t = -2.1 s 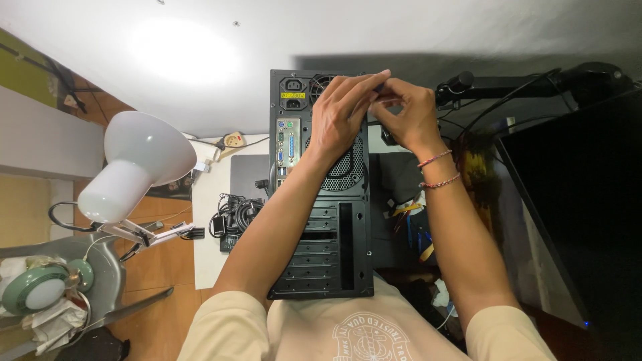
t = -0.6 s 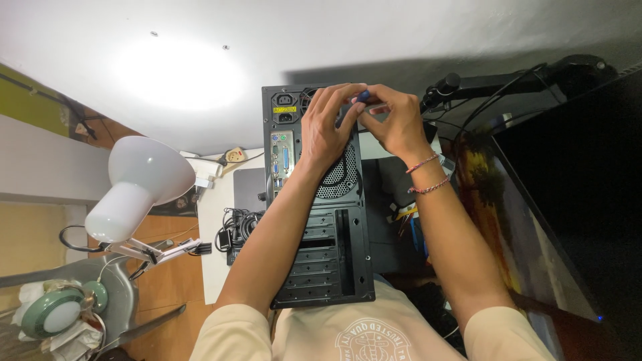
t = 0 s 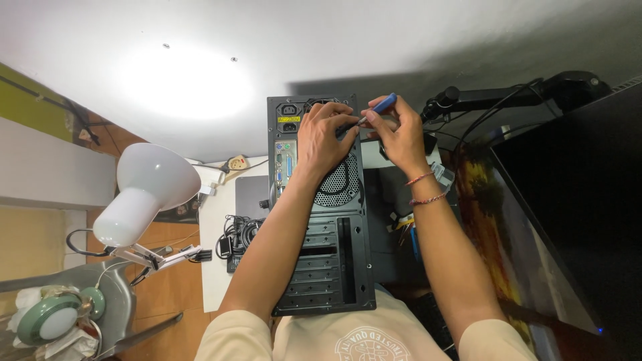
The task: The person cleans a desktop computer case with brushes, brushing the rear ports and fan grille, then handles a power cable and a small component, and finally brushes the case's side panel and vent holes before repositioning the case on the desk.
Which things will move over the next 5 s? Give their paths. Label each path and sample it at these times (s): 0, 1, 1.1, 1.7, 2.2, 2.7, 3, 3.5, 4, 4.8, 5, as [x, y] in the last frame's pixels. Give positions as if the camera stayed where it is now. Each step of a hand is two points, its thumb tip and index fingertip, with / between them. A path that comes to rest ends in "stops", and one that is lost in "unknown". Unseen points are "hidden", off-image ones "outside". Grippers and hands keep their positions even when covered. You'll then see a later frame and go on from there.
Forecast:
black desktop computer case: [319, 206] [319, 203] [316, 185] stops
blue-handled screwdriver: [379, 107] [400, 131] [401, 132] [415, 201] [453, 205] [463, 190] [456, 189] [453, 193] [457, 189] [444, 192] [447, 185]
left hand: [355, 129]/[355, 121] [368, 124]/[370, 117] [374, 127]/[377, 118] [398, 170]/[403, 161] [444, 193]/[448, 178] [437, 180]/[436, 162] [434, 179]/[429, 165] [439, 172]/[435, 158] [436, 170]/[431, 156] stops
right hand: [368, 113]/[371, 105] [390, 135]/[379, 132] [393, 130]/[380, 133] [401, 197]/[395, 195] [443, 201]/[438, 201] [453, 187]/[450, 185] [445, 187]/[445, 187] [446, 188]/[443, 188] [448, 189]/[450, 188] [439, 193]/[443, 189] [443, 183]/[447, 180]

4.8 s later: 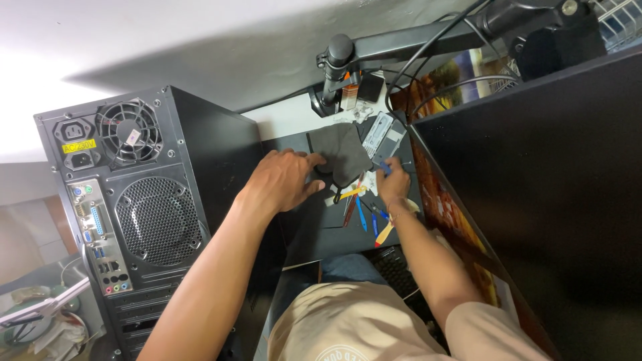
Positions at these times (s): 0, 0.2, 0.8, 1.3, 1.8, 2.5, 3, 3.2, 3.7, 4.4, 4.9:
black desktop computer case: [162, 227] [162, 227] [162, 227] [162, 227] [162, 227] [162, 227] [192, 238] [192, 239] [192, 229] [185, 234] [192, 233]
blue-handled screwdriver: [384, 167] [386, 160] [383, 155] [390, 139] [360, 188] [294, 207] [258, 268] [263, 294] [254, 341] [245, 326] [240, 327]
left hand: [323, 187]/[321, 161] [322, 187]/[321, 162] [321, 187]/[317, 162] [322, 188]/[318, 162] [328, 188]/[327, 163] [262, 237]/[268, 211] [205, 282]/[214, 261] [207, 291]/[215, 273] [218, 323]/[223, 302] [208, 327]/[212, 303] [213, 322]/[209, 274]
right hand: [377, 170]/[383, 164] [380, 159]/[386, 154] [377, 156]/[382, 152] [382, 134]/[387, 131] [353, 187]/[353, 178] [291, 218]/[279, 194] [248, 275]/[257, 258] [248, 298]/[263, 284] [240, 345]/[255, 328] [226, 325]/[235, 305] [212, 326]/[231, 282]

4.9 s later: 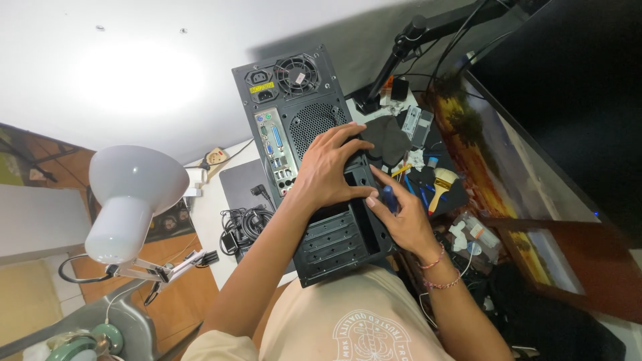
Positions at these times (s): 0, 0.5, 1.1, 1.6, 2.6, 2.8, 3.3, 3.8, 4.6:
black desktop computer case: [311, 168] [312, 168] [312, 171] [310, 171] [308, 169] [306, 167] [298, 166] [296, 169] [294, 187]
blue-handled screwdriver: [389, 199] [385, 188] [358, 148] [354, 143] [393, 154] [402, 161] [405, 177] [411, 181] [420, 187]
left hand: [371, 194]/[370, 147] [371, 193]/[350, 117] [345, 152]/[325, 104] [347, 152]/[331, 104] [370, 157]/[342, 102] [370, 155]/[341, 101] [367, 149]/[337, 100] [363, 149]/[333, 103] [353, 159]/[313, 101]
right hand: [368, 201]/[373, 169] [365, 200]/[367, 163] [346, 144]/[349, 121] [349, 144]/[350, 122] [388, 165]/[385, 148] [395, 171]/[398, 155] [402, 185]/[411, 179] [403, 176]/[409, 171] [343, 192]/[338, 200]

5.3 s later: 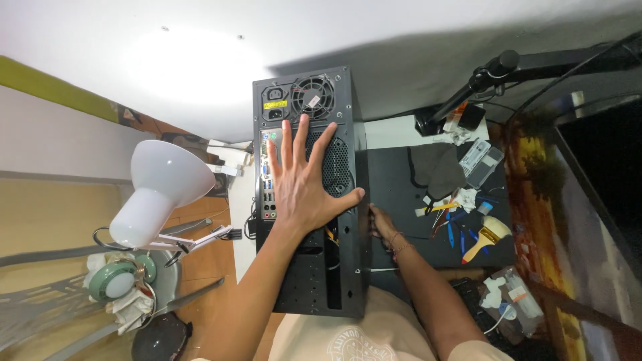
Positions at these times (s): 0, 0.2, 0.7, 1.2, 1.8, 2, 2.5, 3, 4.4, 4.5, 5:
black desktop computer case: [313, 191] [311, 192] [312, 194] [310, 196] [312, 194] [316, 189] [345, 195] [363, 191] [359, 187] [353, 186] [344, 184]
left hand: [361, 199]/[331, 126] [354, 193]/[313, 126] [356, 191]/[296, 123] [354, 193]/[290, 123] [362, 188]/[300, 118] [354, 181]/[290, 118] [360, 195]/[306, 127] [328, 192]/[288, 144] [282, 182]/[281, 164] stops
right hand: [372, 202]/[364, 215] [372, 196]/[361, 206] [373, 187]/[361, 199] [373, 184]/[358, 193] [375, 182]/[363, 191] [384, 176]/[371, 185] [420, 182]/[409, 186] [449, 173]/[450, 183] [435, 173]/[455, 174] [418, 174]/[445, 161] [293, 262]/[278, 240]

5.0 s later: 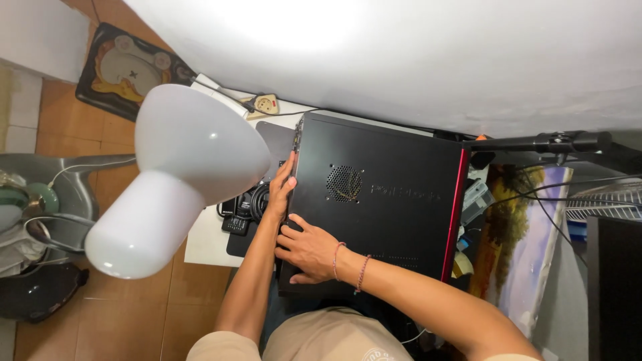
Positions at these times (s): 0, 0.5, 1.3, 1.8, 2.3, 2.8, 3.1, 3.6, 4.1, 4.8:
coiled black power cable with adapter: [244, 205] [244, 205] [275, 204] [270, 194] [255, 201] [261, 200] [265, 198] [246, 182] stops
left hand: [294, 177]/[292, 153] [296, 178]/[292, 155] [273, 202]/[271, 173] [278, 200]/[271, 175] [271, 223]/[262, 202] [269, 193]/[260, 177] [270, 190]/[261, 175] [304, 203]/[292, 178] [333, 211]/[301, 165] [338, 204]/[304, 159]
right hand: [294, 282]/[282, 251] [318, 287]/[276, 242] [315, 288]/[287, 247] [316, 289]/[289, 247] [318, 287]/[290, 246] [315, 287]/[286, 246] [313, 291]/[287, 250] [315, 262]/[314, 228] [439, 221]/[454, 222] [438, 222]/[459, 225]

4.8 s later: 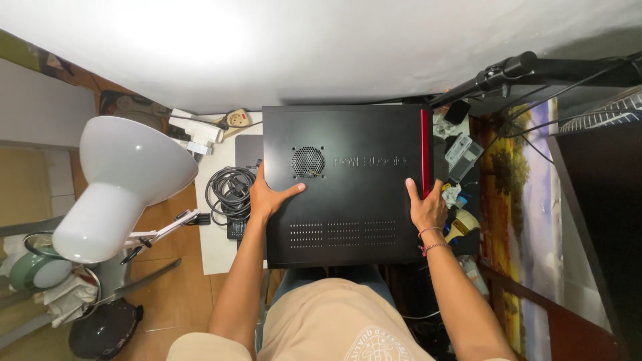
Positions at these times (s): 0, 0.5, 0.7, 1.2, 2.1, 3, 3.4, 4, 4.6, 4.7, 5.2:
black desktop computer case: [347, 185] [343, 186] [342, 185] [341, 188] [334, 188] [354, 188] stops
wide wooden paintbrush: [461, 226] [461, 226] [461, 226] [461, 226] [461, 226] [454, 228] [456, 230] [459, 214] [435, 197] [437, 199] [441, 198]
left hand: [303, 190]/[266, 160] [301, 182]/[267, 162] [297, 181]/[266, 160] [295, 182]/[267, 164] [269, 199]/[250, 178] [393, 223]/[394, 218] [407, 228]/[398, 223] stops
right hand: [408, 181]/[434, 180] [382, 187]/[414, 162] [378, 187]/[412, 161] [374, 189]/[408, 163] [391, 231]/[401, 217] [443, 233]/[448, 238] [442, 232]/[446, 245] [444, 225]/[448, 223] [418, 205]/[421, 206] [420, 206]/[423, 207] [423, 208]/[427, 209]

